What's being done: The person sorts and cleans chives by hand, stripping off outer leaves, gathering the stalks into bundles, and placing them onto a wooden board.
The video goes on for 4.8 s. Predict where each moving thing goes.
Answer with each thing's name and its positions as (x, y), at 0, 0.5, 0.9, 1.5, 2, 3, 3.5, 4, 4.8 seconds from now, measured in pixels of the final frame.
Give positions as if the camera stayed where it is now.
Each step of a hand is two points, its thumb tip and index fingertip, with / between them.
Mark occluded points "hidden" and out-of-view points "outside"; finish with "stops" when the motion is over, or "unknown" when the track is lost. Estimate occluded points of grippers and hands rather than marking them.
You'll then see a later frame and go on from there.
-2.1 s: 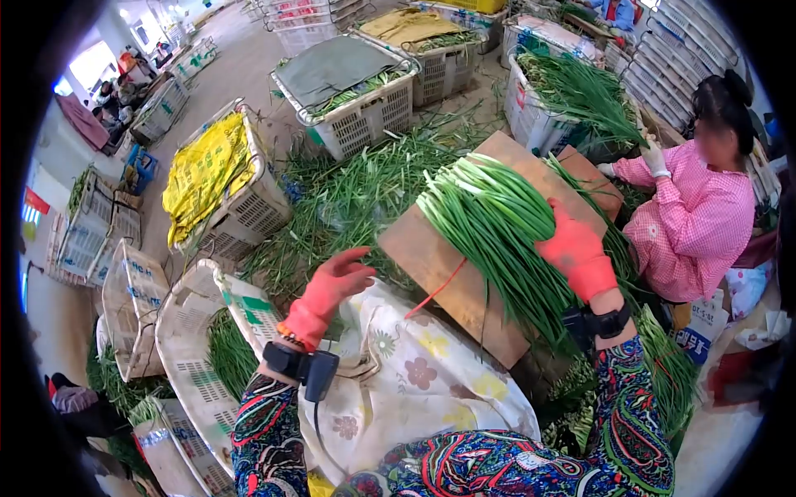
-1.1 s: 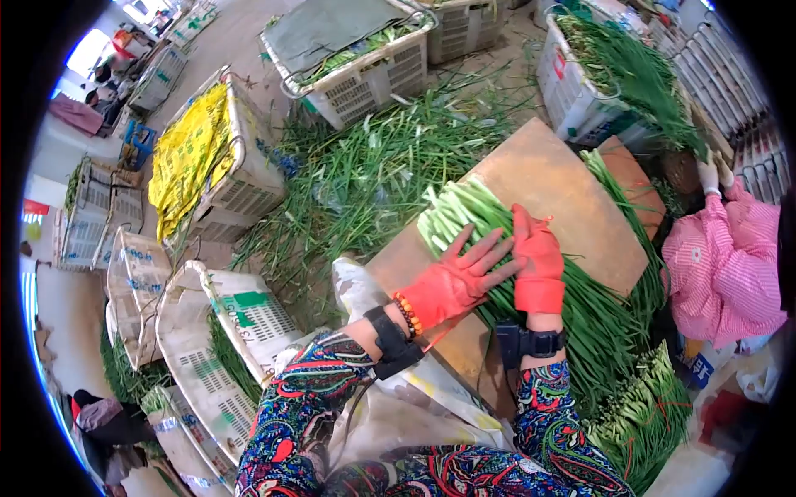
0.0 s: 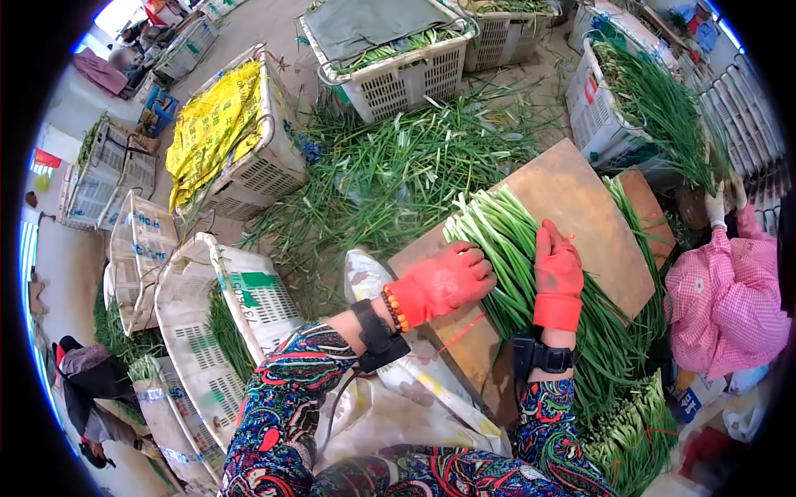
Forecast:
bunch of leafy green chives: hidden hidden hidden hidden hidden (255, 377) (260, 373) (258, 371) (238, 404)
left hand: (472, 292)/(488, 279) (476, 245)/(493, 228) (487, 222)/(487, 218) (258, 209)/(244, 189) (200, 411)/(190, 406) (273, 401)/(267, 405) (284, 395)/(273, 403) (281, 393)/(272, 400) (242, 441)/(252, 443)
right hand: (542, 231)/(548, 224) (541, 244)/(558, 230) (541, 245)/(561, 229) (543, 245)/(556, 229) (443, 309)/(440, 277) (236, 342)/(232, 341) (236, 342)/(234, 341) (237, 341)/(234, 341) (236, 382)/(215, 371)

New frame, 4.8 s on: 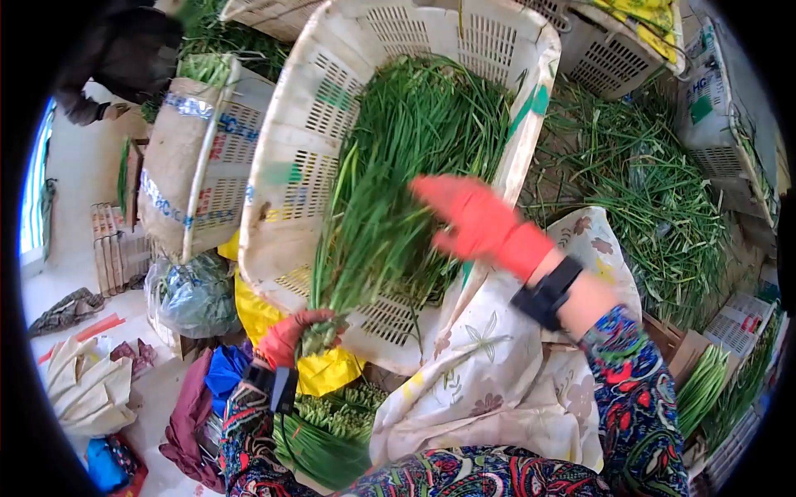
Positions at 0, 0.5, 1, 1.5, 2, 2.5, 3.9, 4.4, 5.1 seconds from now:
bunch of leafy green chives: (361, 248) (321, 429) outside (547, 338) (555, 289) (627, 311) (391, 443) (388, 429) (330, 491)
left hand: (324, 311)/(335, 320) (271, 476)/(310, 469) unknown
right hand: (434, 247)/(412, 198) (325, 485)/(255, 465) outside (616, 258)/(590, 252) (595, 235)/(567, 235) (657, 285)/(630, 266) (556, 452)/(505, 473) (608, 412)/(572, 432) (634, 474)/outside

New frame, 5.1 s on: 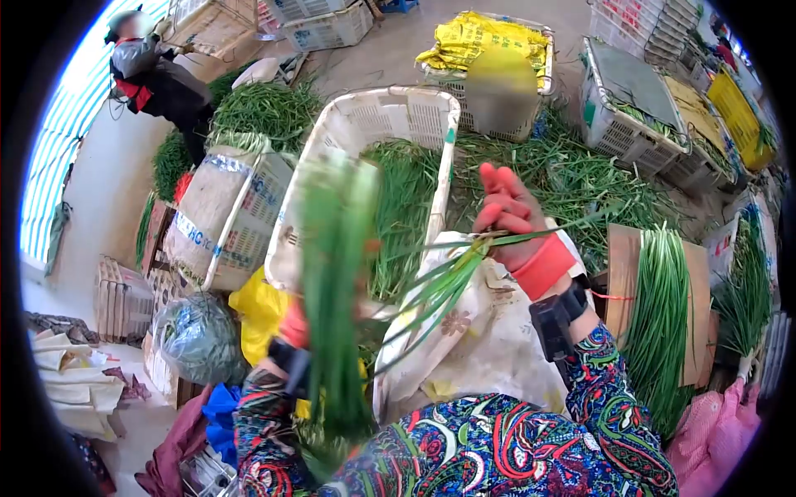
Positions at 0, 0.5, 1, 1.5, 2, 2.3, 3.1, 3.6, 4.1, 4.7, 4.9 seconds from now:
bunch of leafy green chives: (333, 292) (457, 296) (472, 277) (492, 186) (532, 191) (496, 211) (439, 247) stops
loose green chive leaves: (466, 261) (541, 245) (507, 173) hidden hidden hidden hidden hidden hidden hidden hidden
left hand: (314, 253)/(358, 248) (450, 291)/(461, 291) (458, 257)/(480, 272) (487, 138)/(501, 145) (500, 274)/(481, 200) (453, 299)/(450, 277) (406, 326)/(406, 317) stops
right hand: (512, 172)/(489, 167) (532, 197)/(509, 191) (535, 157)/(507, 166) (498, 229)/(467, 215) (518, 198)/(506, 191) (568, 191)/(532, 178) (593, 148)/(582, 146) (507, 203)/(511, 201) (522, 214)/(509, 225) (580, 188)/(577, 185) (515, 215)/(502, 213)

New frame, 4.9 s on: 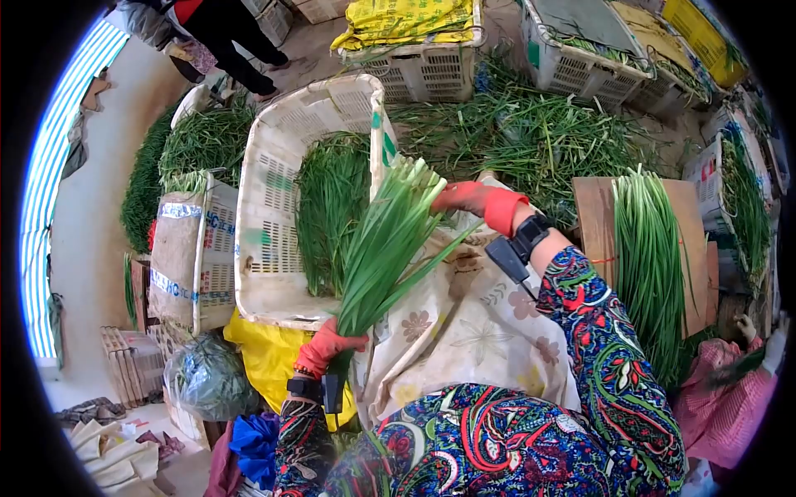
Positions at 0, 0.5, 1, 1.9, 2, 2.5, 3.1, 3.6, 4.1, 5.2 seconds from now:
bunch of leafy green chives: (383, 248) (390, 248) (394, 252) (398, 246) (396, 245) (393, 243) (398, 247) (405, 251) (401, 248) (395, 254)
yellowed chive leaf: hidden hidden hidden (524, 90) (591, 74) hidden hidden hidden hidden hidden
left hand: (364, 341)/(364, 329) (365, 336)/(363, 322) (366, 335)/(361, 315) (372, 338)/(368, 322) (372, 339)/(370, 324) (371, 339)/(372, 324) (370, 336)/(365, 319) (371, 335)/(362, 312) (371, 332)/(363, 315) (365, 335)/(348, 299)
right hand: (449, 201)/(436, 201) (473, 162)/(464, 167) (457, 189)/(458, 172) (582, 69)/(569, 70) (569, 89)/(559, 89) (455, 204)/(453, 208) (452, 174)/(448, 165) (461, 172)/(458, 162) (449, 193)/(449, 188) (452, 171)/(456, 166)

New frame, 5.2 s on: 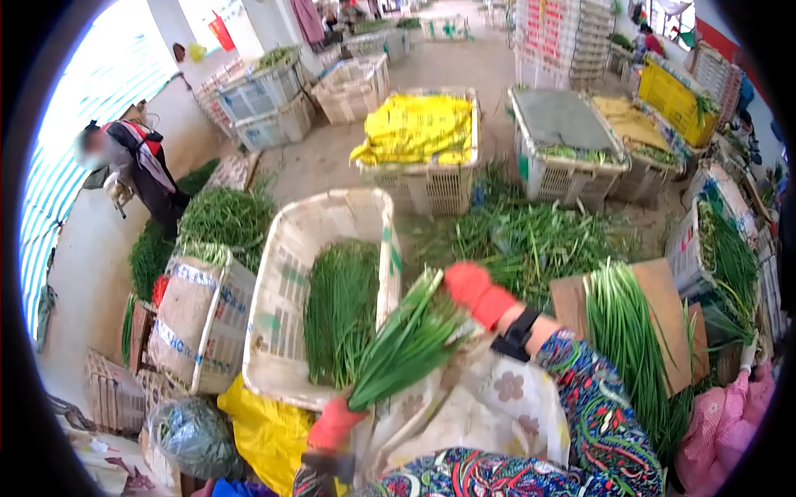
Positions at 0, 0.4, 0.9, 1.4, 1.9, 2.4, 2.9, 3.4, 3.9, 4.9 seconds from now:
right hand: (448, 281)/(451, 277) (488, 250)/(484, 243) (437, 330)/(437, 327) (533, 208)/(533, 200) (446, 282)/(449, 284) (460, 302)/(457, 281) (499, 224)/(496, 219) (425, 311)/(424, 308) (472, 262)/(475, 244) (406, 355)/(409, 354)

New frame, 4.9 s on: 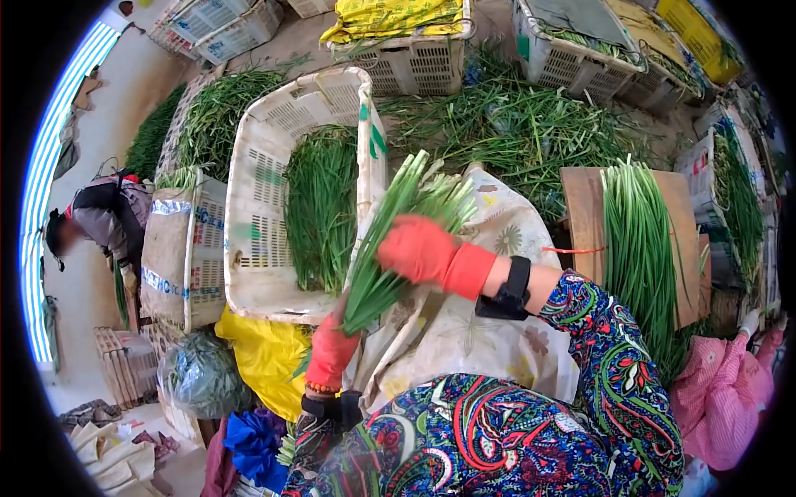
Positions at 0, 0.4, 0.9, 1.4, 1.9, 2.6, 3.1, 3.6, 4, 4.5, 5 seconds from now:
bunch of leafy green chives: (386, 255) (395, 249) (396, 249) (392, 246) (389, 251) (414, 274) (424, 295) (387, 302) (385, 310) (386, 308) (421, 306)
left hand: (360, 326)/(346, 288) (359, 325)/(346, 288) (358, 324)/(346, 289) (364, 324)/(348, 297) (363, 325)/(346, 296) (357, 341)/(361, 301) (352, 292)/(386, 259) (354, 305)/(403, 306) (356, 314)/(397, 310) (346, 328)/(396, 323) (399, 382)/(415, 342)
right hand: (389, 257)/(393, 254) (524, 65)/(497, 61) (432, 173)/(431, 173) (565, 116)/(561, 121) (444, 211)/(444, 222) (459, 225)/(439, 220) (446, 201)/(394, 221) (504, 188)/(496, 157) (397, 333)/(362, 319) (381, 326)/(364, 319) (441, 74)/(422, 75)

